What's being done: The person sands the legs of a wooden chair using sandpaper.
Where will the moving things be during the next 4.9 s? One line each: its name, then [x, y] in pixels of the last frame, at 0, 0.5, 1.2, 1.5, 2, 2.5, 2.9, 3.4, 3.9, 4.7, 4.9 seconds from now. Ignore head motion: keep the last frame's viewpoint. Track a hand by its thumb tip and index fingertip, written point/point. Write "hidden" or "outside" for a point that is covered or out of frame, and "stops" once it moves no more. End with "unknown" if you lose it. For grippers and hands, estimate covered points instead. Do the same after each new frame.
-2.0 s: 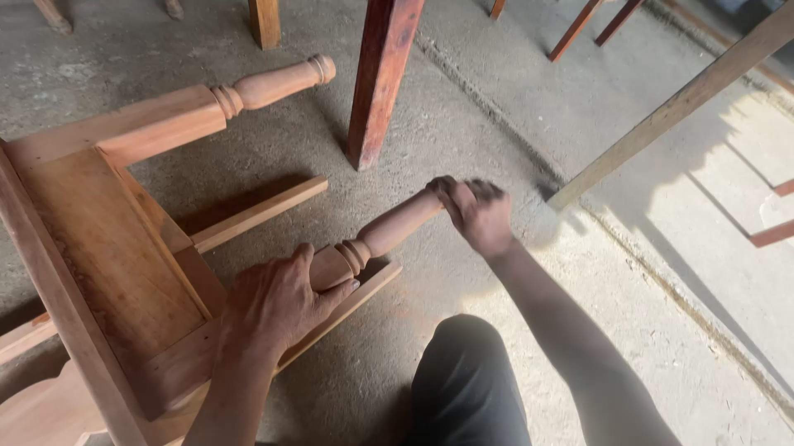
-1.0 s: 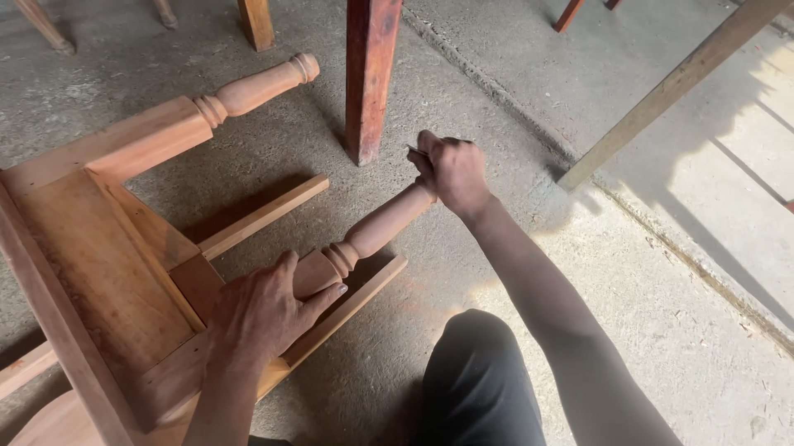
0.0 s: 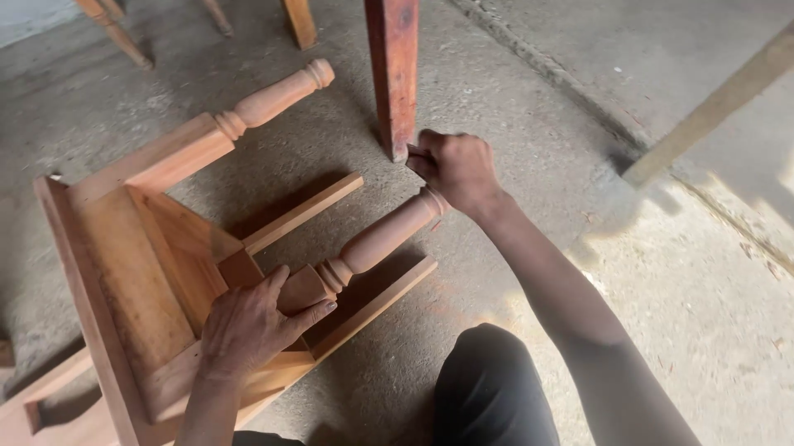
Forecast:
unfinished wooden chair with turned legs: [167, 266] [178, 273] [155, 282] [150, 290] [151, 292] [151, 288] [149, 287] [145, 290] [102, 309] [105, 289] [140, 287]
small folded piece of sandpaper: [416, 155] [409, 161] [397, 179] [405, 171] [424, 197] [420, 185] [389, 176] [424, 196] [323, 249] [301, 281] [337, 266]
left hand: [328, 310]/[280, 272] [335, 309]/[288, 290] [326, 314]/[287, 281] [318, 315]/[281, 296] [314, 314]/[279, 297] [318, 317]/[279, 296] [314, 315]/[275, 294] [312, 320]/[278, 282] [160, 358]/[158, 324] [166, 329]/[161, 317] [134, 254]/[100, 228]
right hand: [407, 165]/[426, 164] [401, 166]/[406, 168] [394, 175]/[417, 181] [408, 172]/[429, 180] [416, 188]/[438, 204] [407, 177]/[428, 191] [386, 182]/[402, 175] [414, 202]/[441, 206] [321, 248]/[338, 249] [297, 284]/[314, 274] [336, 265]/[348, 271]

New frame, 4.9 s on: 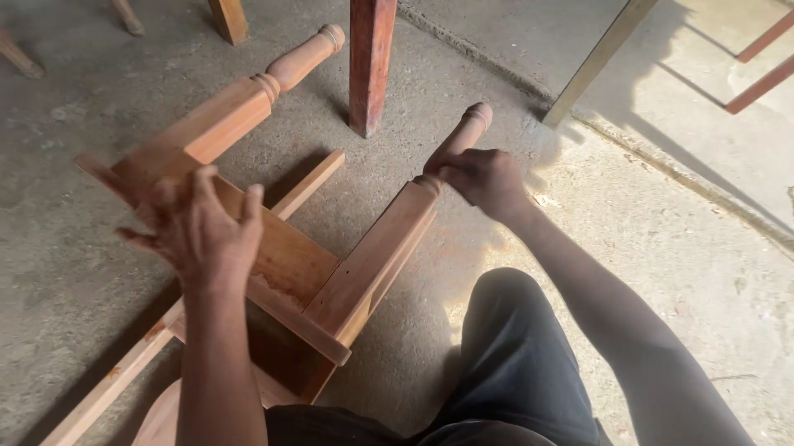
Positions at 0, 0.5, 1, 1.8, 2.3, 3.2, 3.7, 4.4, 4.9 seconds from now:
small folded piece of sandpaper: [444, 170] [396, 165] [435, 174] [477, 189] [433, 173] [452, 192] [430, 165] [428, 171] [420, 163]
left hand: [260, 192]/[210, 176] [239, 190]/[176, 169] [245, 183]/[172, 163] [257, 195]/[176, 176] [254, 191]/[174, 172] [239, 198]/[162, 174] [251, 191]/[176, 171] [246, 195]/[169, 177] [237, 194]/[162, 176]
right hand: [446, 167]/[453, 173] [401, 169]/[408, 164] [432, 176]/[435, 175] [475, 180]/[473, 179] [427, 174]/[439, 171] [439, 183]/[457, 192] [423, 171]/[445, 178] [420, 166]/[436, 173] [417, 157]/[433, 169]

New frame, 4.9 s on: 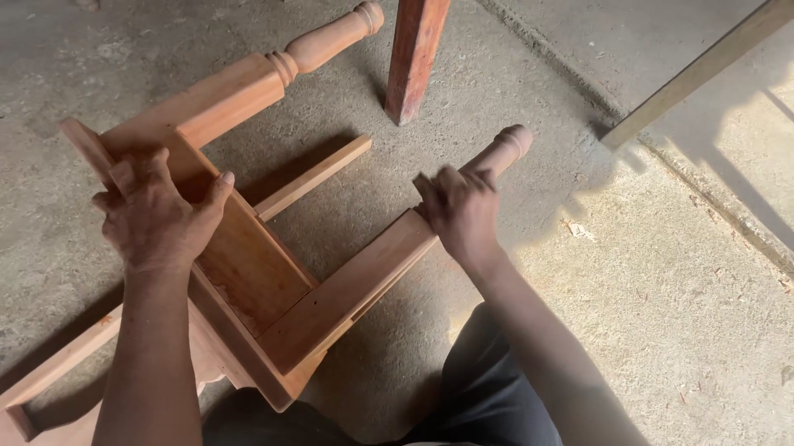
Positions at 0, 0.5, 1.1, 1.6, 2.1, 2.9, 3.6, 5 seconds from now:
small folded piece of sandpaper: [424, 186] [439, 197] [437, 188] [450, 202] [428, 184] [433, 185] [439, 186] [440, 196]
left hand: [221, 185]/[147, 152] [228, 190]/[151, 163] [227, 186]/[149, 154] [227, 186]/[155, 161] [237, 185]/[163, 158] [232, 178]/[157, 154] [230, 185]/[151, 150] [233, 184]/[160, 159]
right hand: [422, 178]/[439, 195] [434, 195]/[457, 209] [434, 185]/[452, 201] [432, 195]/[449, 211] [431, 184]/[447, 187] [425, 193]/[444, 183] [424, 192]/[449, 199] [427, 201]/[435, 202]

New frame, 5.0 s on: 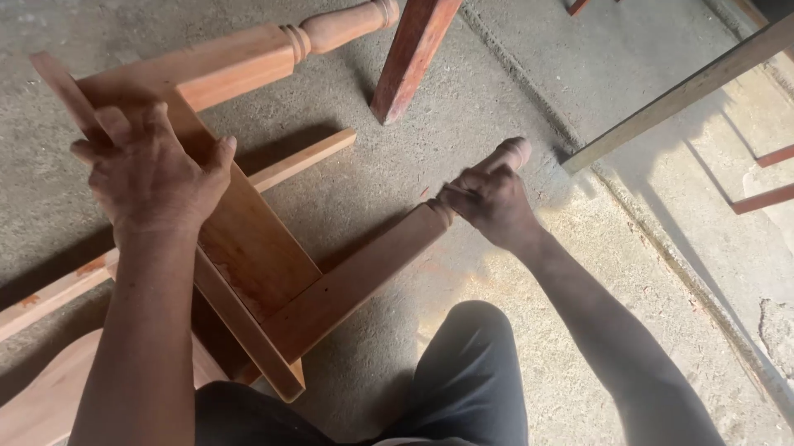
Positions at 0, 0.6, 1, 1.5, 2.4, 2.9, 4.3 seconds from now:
small folded piece of sandpaper: [454, 192] [418, 180] [436, 183] [438, 187] [413, 184] [480, 244] [464, 226]
left hand: [231, 152]/[149, 112] [231, 146]/[145, 104] [230, 146]/[145, 103] [230, 150]/[146, 106] [234, 145]/[153, 97] [245, 155]/[169, 109] [265, 136]/[200, 93]
right hand: [442, 196]/[447, 198] [415, 184]/[434, 190] [425, 186]/[442, 186] [442, 185]/[456, 189] [407, 187]/[420, 190] [474, 249]/[475, 248] [462, 233]/[470, 237]

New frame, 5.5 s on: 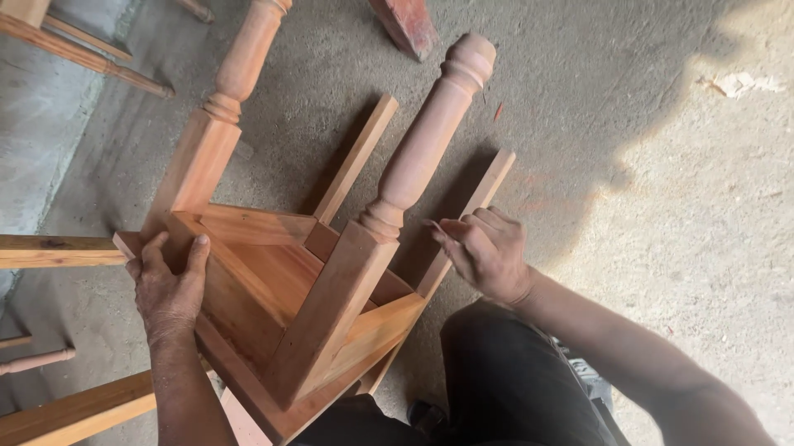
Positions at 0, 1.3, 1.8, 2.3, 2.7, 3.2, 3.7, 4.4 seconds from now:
unfinished wooden chair with turned legs: [233, 279] [240, 277] [247, 266] [240, 265] [241, 276] [244, 271] [252, 267] [252, 268]
small folded piece of sandpaper: [435, 229] [363, 193] [407, 218] [449, 191] [423, 221] [429, 220] [376, 219] [383, 202]
right hand: [425, 231]/[442, 237] [364, 206]/[382, 201] [397, 209]/[412, 218] [441, 185]/[443, 196] [410, 211]/[420, 228] [420, 207]/[411, 224] [366, 221]/[377, 219] [381, 201]/[387, 199]

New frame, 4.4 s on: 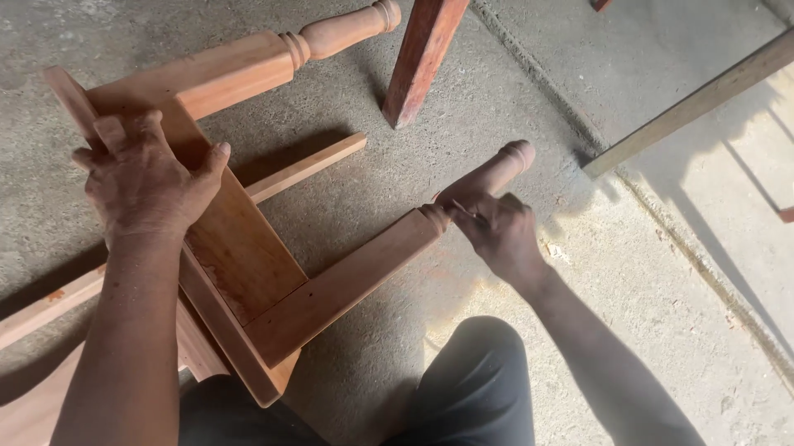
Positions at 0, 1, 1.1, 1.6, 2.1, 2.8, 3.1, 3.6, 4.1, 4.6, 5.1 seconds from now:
small folded piece of sandpaper: [460, 209] [476, 163] [494, 153] [444, 184] [415, 184] [472, 234] [461, 216] [447, 218] [429, 192] [404, 173] [427, 191]
right hand: [459, 208]/[465, 209] [469, 173]/[478, 176] [483, 148]/[491, 164] [436, 179]/[452, 190] [426, 181]/[429, 179] [458, 220]/[456, 198] [434, 218]/[437, 211] [439, 237]/[436, 226] [425, 192]/[431, 192] [403, 181]/[419, 178] [424, 196]/[430, 192]

